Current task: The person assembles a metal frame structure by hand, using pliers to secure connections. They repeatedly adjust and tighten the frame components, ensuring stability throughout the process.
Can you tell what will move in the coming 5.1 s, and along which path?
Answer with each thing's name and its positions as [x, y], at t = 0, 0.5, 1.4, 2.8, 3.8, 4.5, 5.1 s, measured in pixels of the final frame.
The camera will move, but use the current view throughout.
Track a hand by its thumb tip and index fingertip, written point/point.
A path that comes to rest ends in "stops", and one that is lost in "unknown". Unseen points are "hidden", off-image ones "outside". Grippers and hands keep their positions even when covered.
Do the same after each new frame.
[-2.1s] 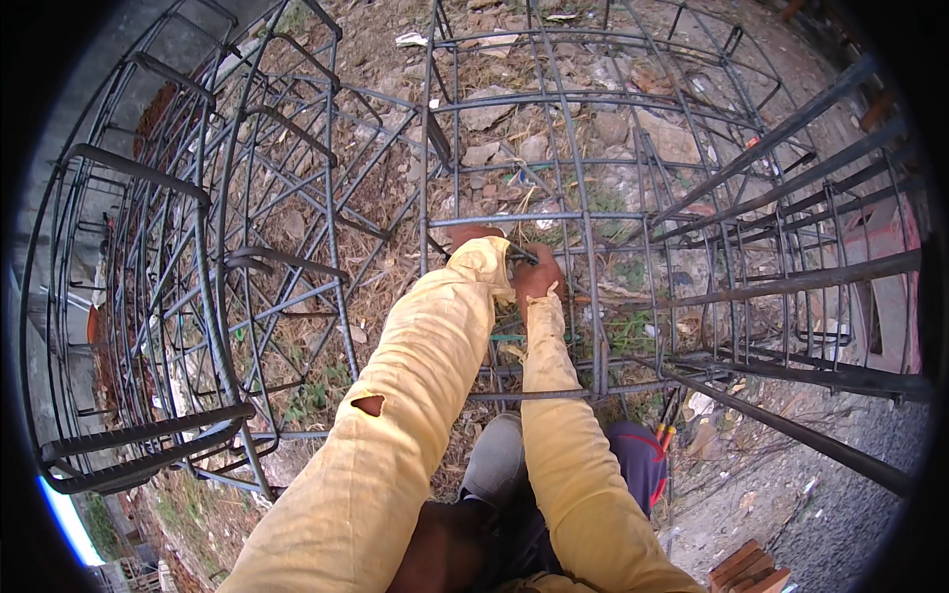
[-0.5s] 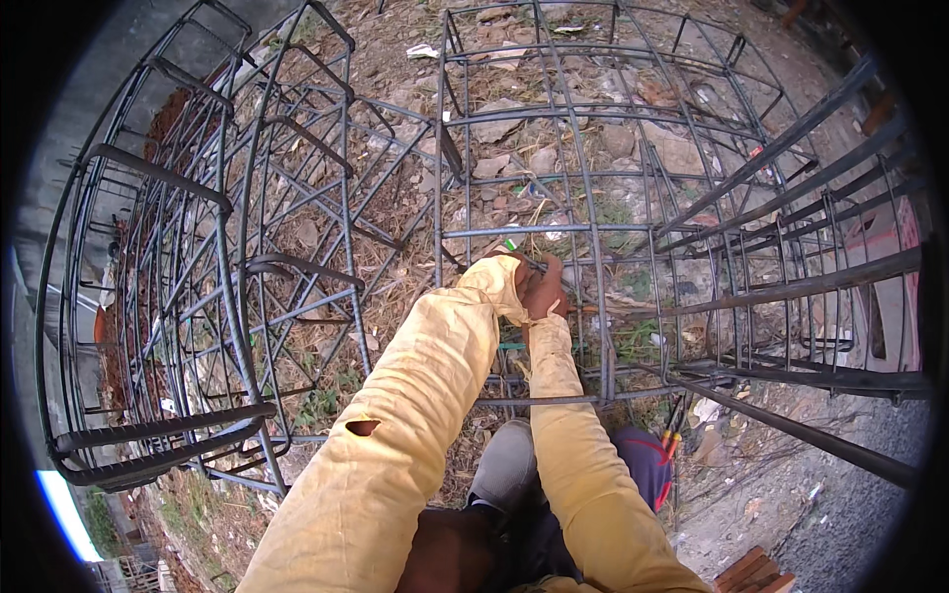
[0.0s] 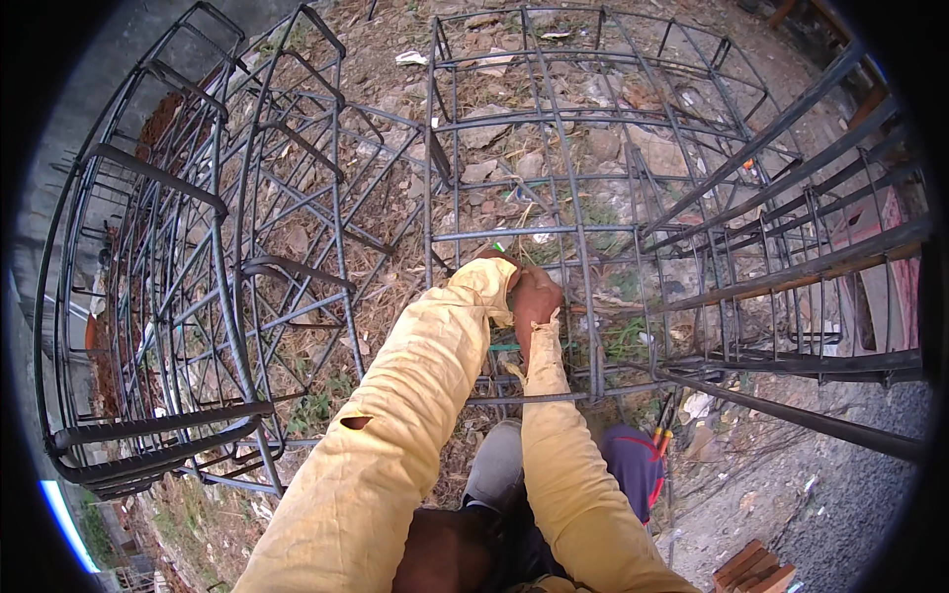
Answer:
pliers with red-orange handles: [663, 427] [663, 427] [663, 427] [656, 442] [512, 319] [502, 322] [498, 338]
left hand: [511, 296]/[509, 287] [515, 288]/[512, 281] [539, 273]/[537, 271] [511, 280]/[508, 273] [506, 272]/[495, 267] [507, 278]/[499, 273] [532, 302]/[503, 313]
right hand: [526, 272]/[525, 266] [496, 285]/[504, 276] [515, 407]/[521, 384] [653, 459]/[664, 449] [498, 347]/[507, 330] [491, 349]/[499, 336] [527, 326]/[504, 329]

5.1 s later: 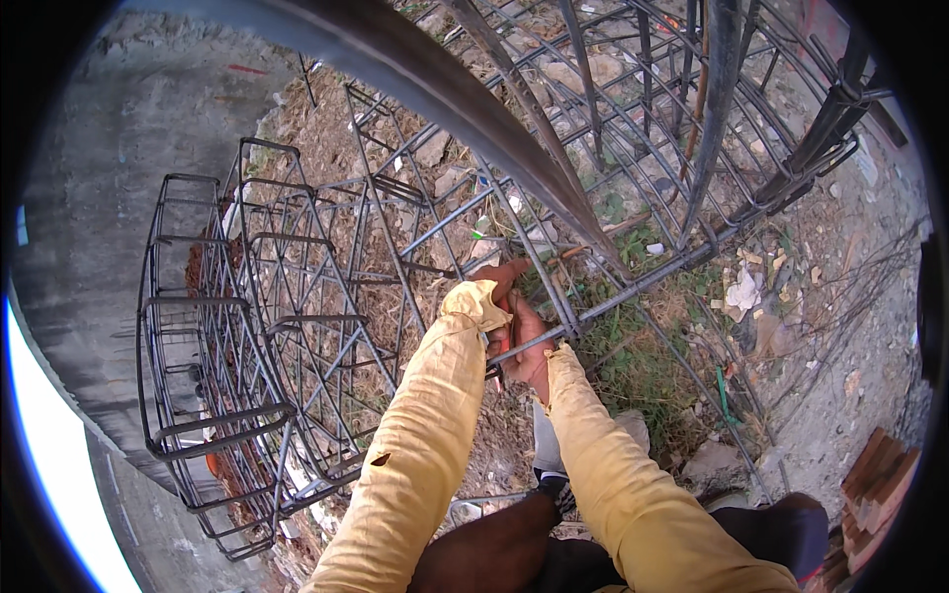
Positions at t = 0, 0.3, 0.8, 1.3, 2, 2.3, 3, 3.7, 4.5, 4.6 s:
pliers with red-orange handles: [503, 316] [500, 344] [511, 303] [501, 308] [498, 298] [503, 299] [498, 304] [509, 295] [512, 388] [534, 395]
left hand: [527, 270]/[511, 291] [507, 308]/[500, 299] [501, 301]/[495, 288] [507, 288]/[499, 274] [481, 223]/[486, 230] [471, 222]/[482, 235] [467, 227]/[475, 233] [475, 238]/[482, 246] [490, 363]/[515, 368] [507, 371]/[525, 375]
right hand: [513, 293]/[497, 305] [497, 323]/[500, 339] [499, 311]/[486, 325] [480, 351]/[477, 366] [479, 308]/[472, 327] [480, 305]/[478, 328] [472, 322]/[481, 325] [520, 302]/[498, 308] [532, 414]/[528, 407] [544, 401]/[538, 407]

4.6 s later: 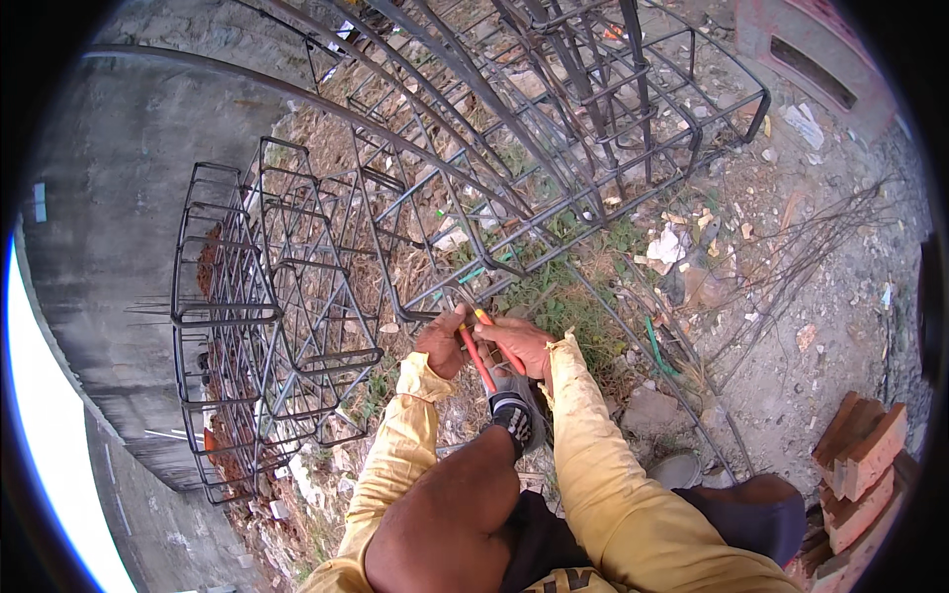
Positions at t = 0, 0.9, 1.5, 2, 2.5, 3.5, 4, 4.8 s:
pliers with red-orange handles: [476, 329] [485, 383] stops
left hand: [455, 308]/[471, 314] [439, 397]/[452, 398] [454, 234]/[454, 228] [535, 234]/[535, 220] [543, 230]/[545, 224] [557, 236]/[552, 234] [556, 203]/[552, 210] [528, 228]/[537, 219]
right hand: [479, 327]/[477, 337] [488, 321]/[481, 320] [592, 307]/[583, 299] [613, 308]/[603, 302] [604, 336]/[595, 327] [557, 286]/[564, 263] [553, 280]/[559, 270] [551, 247]/[554, 244]

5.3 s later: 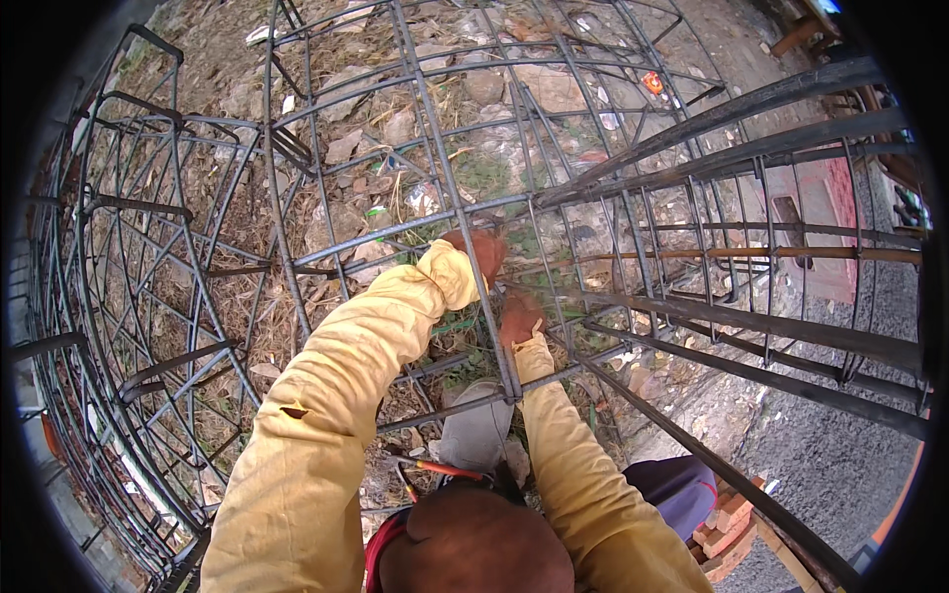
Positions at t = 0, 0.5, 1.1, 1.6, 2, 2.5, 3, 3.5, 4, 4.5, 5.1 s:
left hand: [478, 274]/[479, 265] [492, 282]/[497, 255] [480, 280]/[490, 276] [488, 280]/[492, 271] [485, 282]/[487, 272] [492, 283]/[495, 273] [491, 283]/[494, 273] [489, 283]/[494, 272] [505, 274]/[502, 265] [475, 262]/[481, 255] [485, 282]/[482, 280]
right hand: [505, 297]/[500, 292] [510, 302]/[512, 290] [509, 307]/[502, 299] [505, 302]/[507, 297] [500, 302]/[492, 304] [508, 299]/[503, 308] [505, 300]/[511, 285] [506, 299]/[510, 280] [506, 300]/[518, 286] [507, 302]/[502, 289] [504, 301]/[497, 293]

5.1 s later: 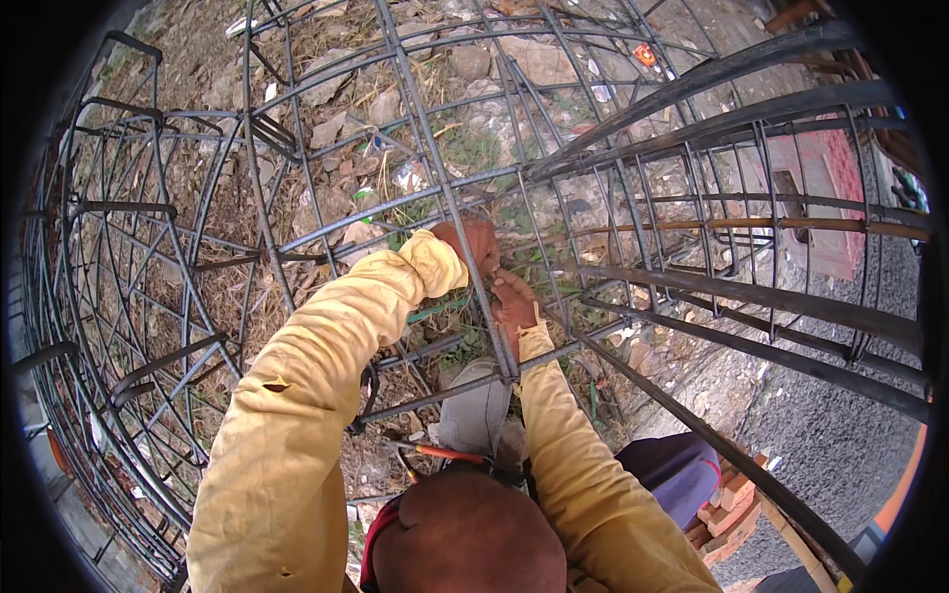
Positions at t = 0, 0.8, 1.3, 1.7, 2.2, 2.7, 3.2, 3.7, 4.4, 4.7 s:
pliers with red-orange handles: [421, 449] [421, 449] [421, 449] [421, 449] [421, 449] [418, 484] [414, 530] [600, 534] [554, 395] [519, 361]
left hand: [480, 259]/[477, 258] [499, 267]/[491, 258] [497, 268]/[488, 259] [492, 250]/[494, 247] [441, 337]/[421, 336] [374, 414]/[373, 417] [427, 570]/[427, 563] outside/[516, 562] [474, 259]/[477, 236] [479, 255]/[491, 241]
right hand: [500, 278]/[493, 271] [503, 281]/[501, 277] [493, 283]/[499, 279] [488, 301]/[485, 297] [520, 375]/[511, 378] [420, 480]/[419, 460] [429, 504]/[412, 440] [596, 573]/[590, 506] [537, 418]/[540, 392] [499, 380]/[510, 350]

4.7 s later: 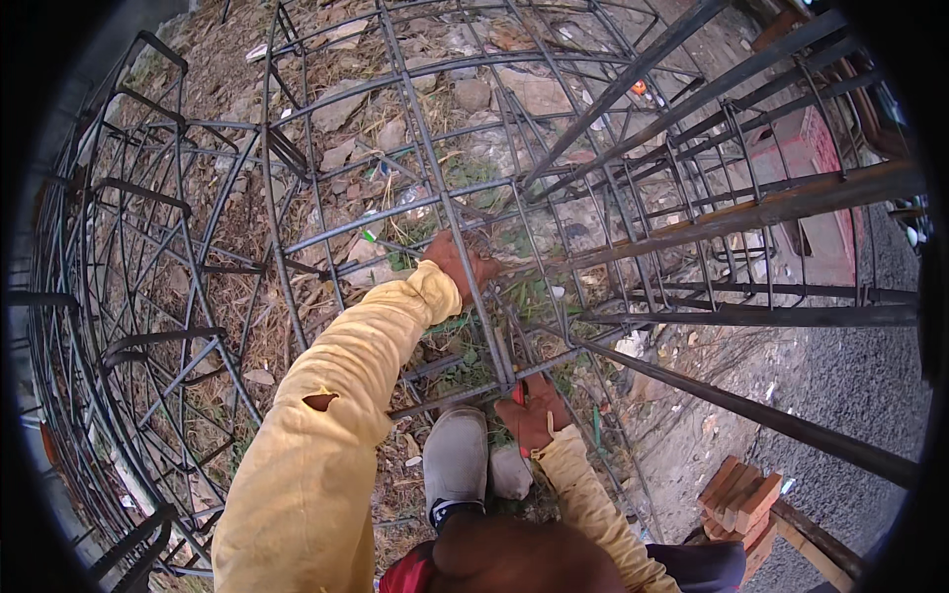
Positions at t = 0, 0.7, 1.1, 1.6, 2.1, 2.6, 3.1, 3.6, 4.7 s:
pliers with red-orange handles: [519, 384] [523, 344] [509, 353] [520, 352] [522, 349] [521, 345] [520, 347] [515, 355] [512, 353]
right hand: [499, 404]/[510, 373] [499, 390]/[514, 351] [509, 377]/[514, 348] [514, 370]/[530, 346] [513, 376]/[531, 363] [505, 380]/[515, 356] [515, 388]/[538, 349] [507, 381]/[507, 377] [494, 387]/[535, 351]

